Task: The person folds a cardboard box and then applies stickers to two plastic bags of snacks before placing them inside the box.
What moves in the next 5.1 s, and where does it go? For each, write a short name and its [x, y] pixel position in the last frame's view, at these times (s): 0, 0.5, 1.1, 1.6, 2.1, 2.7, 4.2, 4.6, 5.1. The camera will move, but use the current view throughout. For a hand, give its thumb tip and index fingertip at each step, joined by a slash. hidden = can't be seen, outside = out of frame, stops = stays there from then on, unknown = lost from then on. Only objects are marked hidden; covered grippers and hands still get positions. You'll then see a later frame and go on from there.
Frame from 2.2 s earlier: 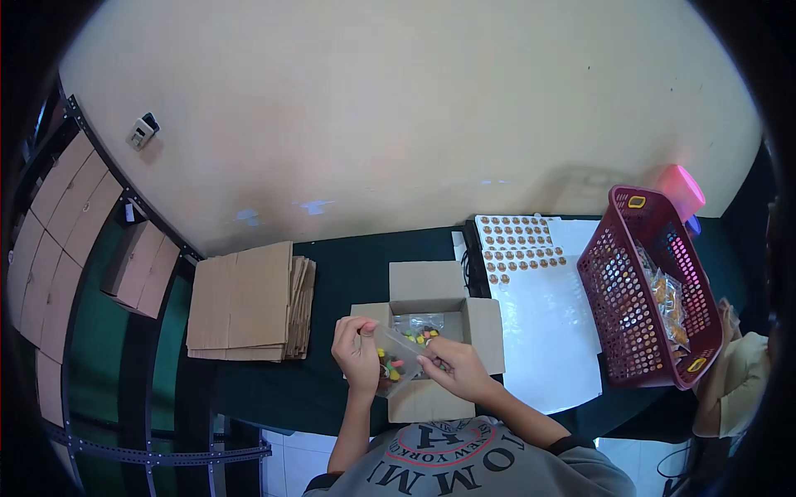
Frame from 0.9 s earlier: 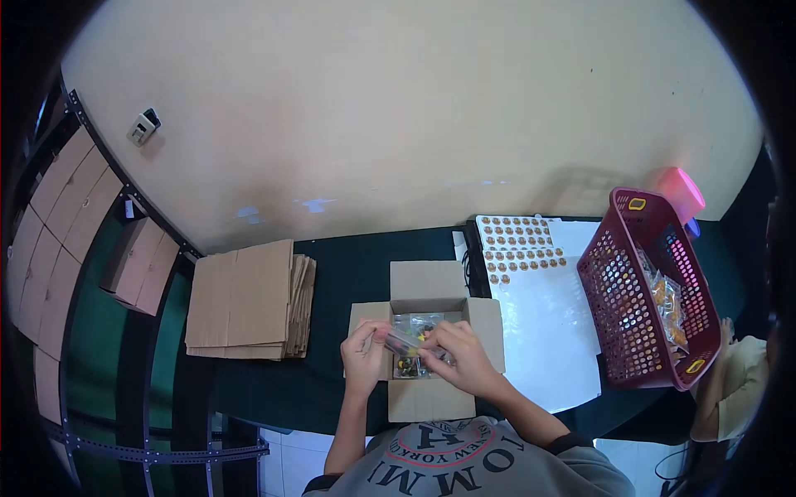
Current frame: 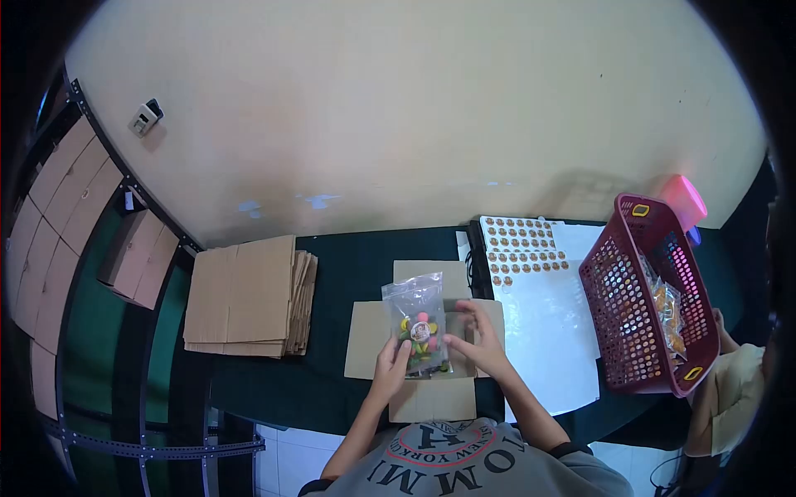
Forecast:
clear bag of colorful snacks: [417, 326] [433, 346] [439, 342] [440, 339] [442, 340] [446, 344] [455, 342] stops
clear bag of yellow, green and pink snacks: hidden hidden hidden hidden hidden hidden [627, 274] [654, 238] [657, 320]
left hand: [408, 343]/[411, 333] [421, 350]/[418, 343] [437, 370]/[433, 351] [424, 365]/[427, 335] [428, 371]/[429, 337] [433, 367]/[434, 349] [553, 362]/[549, 354] [554, 365]/[552, 357] [615, 346]/[611, 343]
right hand: [450, 335]/[458, 309] [448, 344]/[439, 346] [439, 357]/[449, 335] [439, 366]/[441, 337] [439, 370]/[438, 344] [495, 365]/[496, 365] [626, 281]/[626, 274] [667, 237]/[665, 236] [674, 330]/[676, 332]

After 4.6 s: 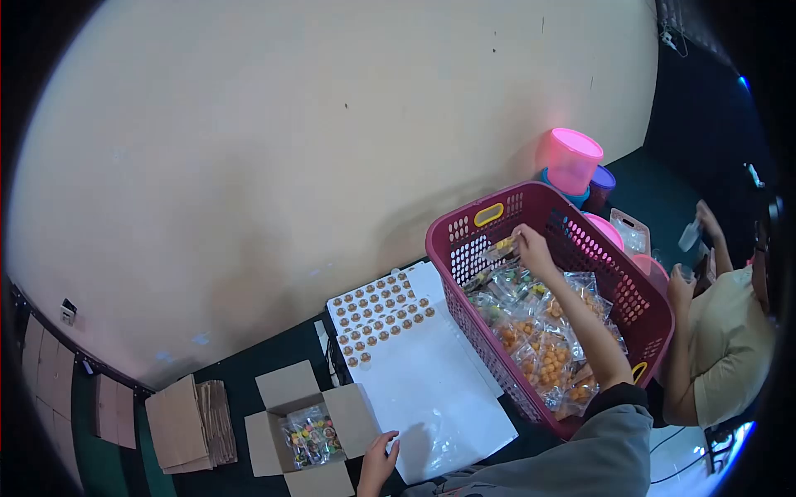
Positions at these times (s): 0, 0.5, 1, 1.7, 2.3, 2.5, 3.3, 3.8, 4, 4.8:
clear bag of yellow, green and pink snacks: [500, 250] [414, 428] [339, 452] [280, 458] [273, 467] [285, 468] [269, 444] [268, 453] [258, 447] [248, 445]
left hand: [398, 444]/[396, 435] [395, 447]/[417, 431] [334, 470]/[338, 464] [284, 481]/[298, 487] [271, 482]/[273, 469] [281, 486]/[282, 470] [274, 472]/[282, 484] [262, 460]/[273, 455] [255, 454]/[263, 449] [243, 451]/[247, 444]
right hand: [519, 238]/[516, 238] [464, 430]/[456, 438] [365, 469]/[363, 454] [312, 485]/[317, 496] [298, 487]/outside [304, 489]/outside [283, 476]/[286, 480] [282, 485]/[291, 490] [284, 474]/[291, 476] [365, 356]/[370, 352]

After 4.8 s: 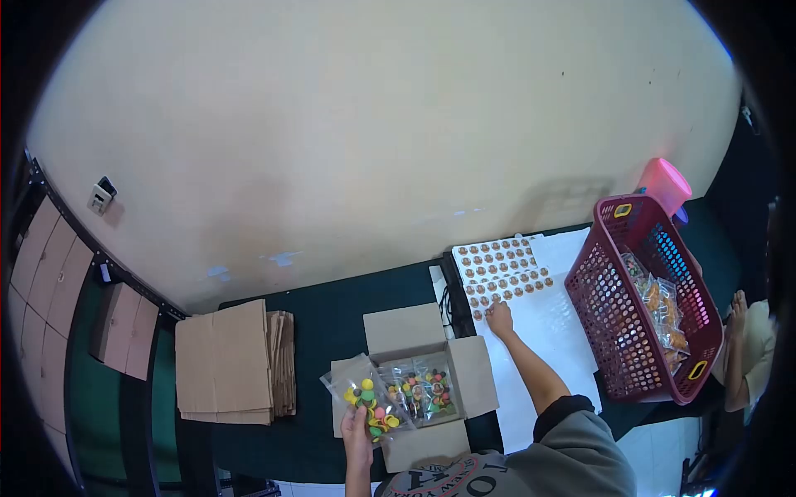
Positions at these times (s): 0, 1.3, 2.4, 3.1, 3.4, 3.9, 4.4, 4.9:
clear bag of yellow, green and pink snacks: [368, 400] [382, 397] [384, 400] [389, 405] [400, 396] [421, 400] stops
round orange sticker: [490, 312] [489, 316] [501, 335] [499, 346] [467, 354] [424, 416] stops
left hand: [361, 408]/[364, 399] [373, 403]/[377, 397] [380, 408]/[382, 402] [387, 416]/[387, 408] [396, 403]/[400, 394] [409, 406]/[417, 398] stops
right hand: [487, 312]/[492, 308] [489, 312]/[492, 312] [505, 331]/[503, 331] [502, 340]/[508, 339] [478, 352]/[475, 352] [435, 414]/[437, 395] [432, 412]/[438, 392] [433, 417]/[439, 401]

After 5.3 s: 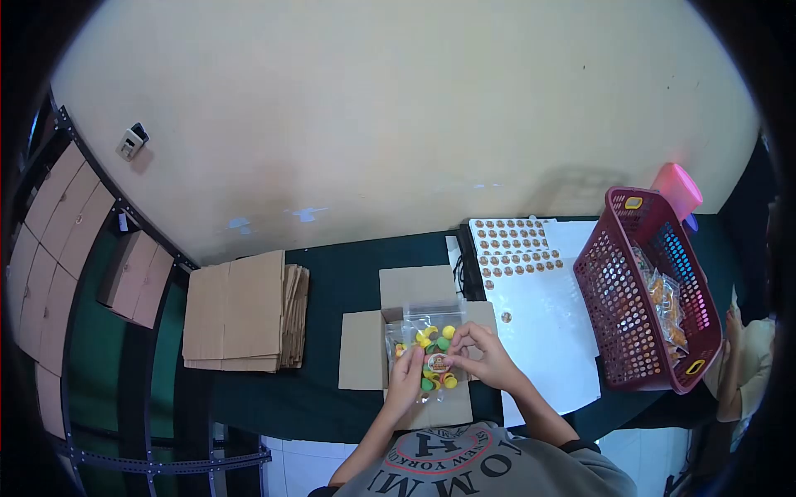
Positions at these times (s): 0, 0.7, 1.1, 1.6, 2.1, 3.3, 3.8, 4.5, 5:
left hand: [419, 351]/[432, 354] [427, 357]/[428, 349] [430, 358]/[431, 347] [428, 359]/[428, 347] [428, 359]/[427, 347] [428, 367]/[430, 355] [429, 366]/[431, 353] [431, 365]/[432, 360] [437, 365]/[437, 363]

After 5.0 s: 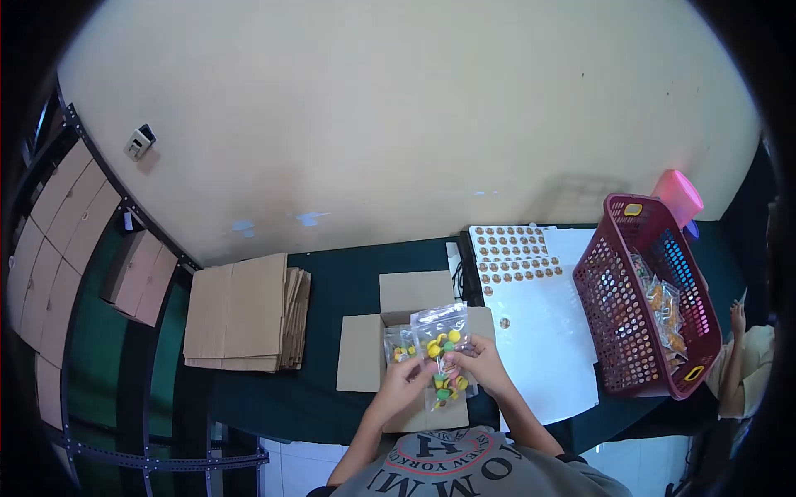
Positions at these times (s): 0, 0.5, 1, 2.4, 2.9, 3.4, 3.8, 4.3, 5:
clear bag of yellow, green and pink snacks: [443, 355] [447, 356] [445, 365] [396, 346] [405, 359] [354, 359] [402, 320] [404, 344] [404, 352]
round orange sticker: [441, 365] [448, 366] hidden hidden hidden hidden hidden [403, 347] [404, 349]
left hand: [432, 367]/[432, 365] [417, 339]/[420, 342] [431, 359]/[429, 355] [391, 367]/[388, 351] [399, 366]/[401, 367] [329, 330]/[331, 336] [402, 356]/[386, 331] [389, 357]/[393, 355] [395, 362]/[394, 348]
right hand: [449, 355]/[449, 346] [443, 369]/[450, 350] [455, 370]/[464, 344] [413, 374]/[415, 372] [409, 377]/[418, 369] [377, 380]/[390, 378] [421, 340]/[421, 339] [416, 348]/[414, 338] [412, 356]/[404, 358]

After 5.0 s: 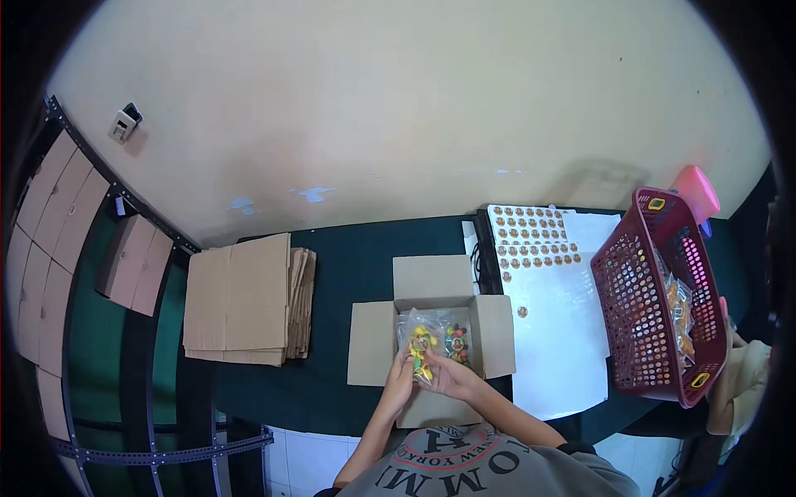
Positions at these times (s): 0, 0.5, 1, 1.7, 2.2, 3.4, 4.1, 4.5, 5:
clear bag of yellow, green and brown snacks: hidden hidden hidden hidden hidden [640, 256] [672, 294] [591, 326] [509, 360]
left hand: [413, 360]/[411, 343] [382, 357]/[368, 341] [387, 363]/[379, 348] [437, 381]/[435, 368] [510, 371]/[508, 362] [564, 355]/[560, 345] [621, 344]/[616, 324] [584, 344]/[578, 331] [516, 368]/[510, 357]
right hand: [431, 352]/[421, 353] [419, 351]/[432, 337] [420, 356]/[427, 337] [516, 369]/[519, 354] [612, 347]/[607, 350] [639, 268]/[646, 266] [678, 352]/[692, 311] [609, 358]/[613, 329] [523, 385]/[523, 367]

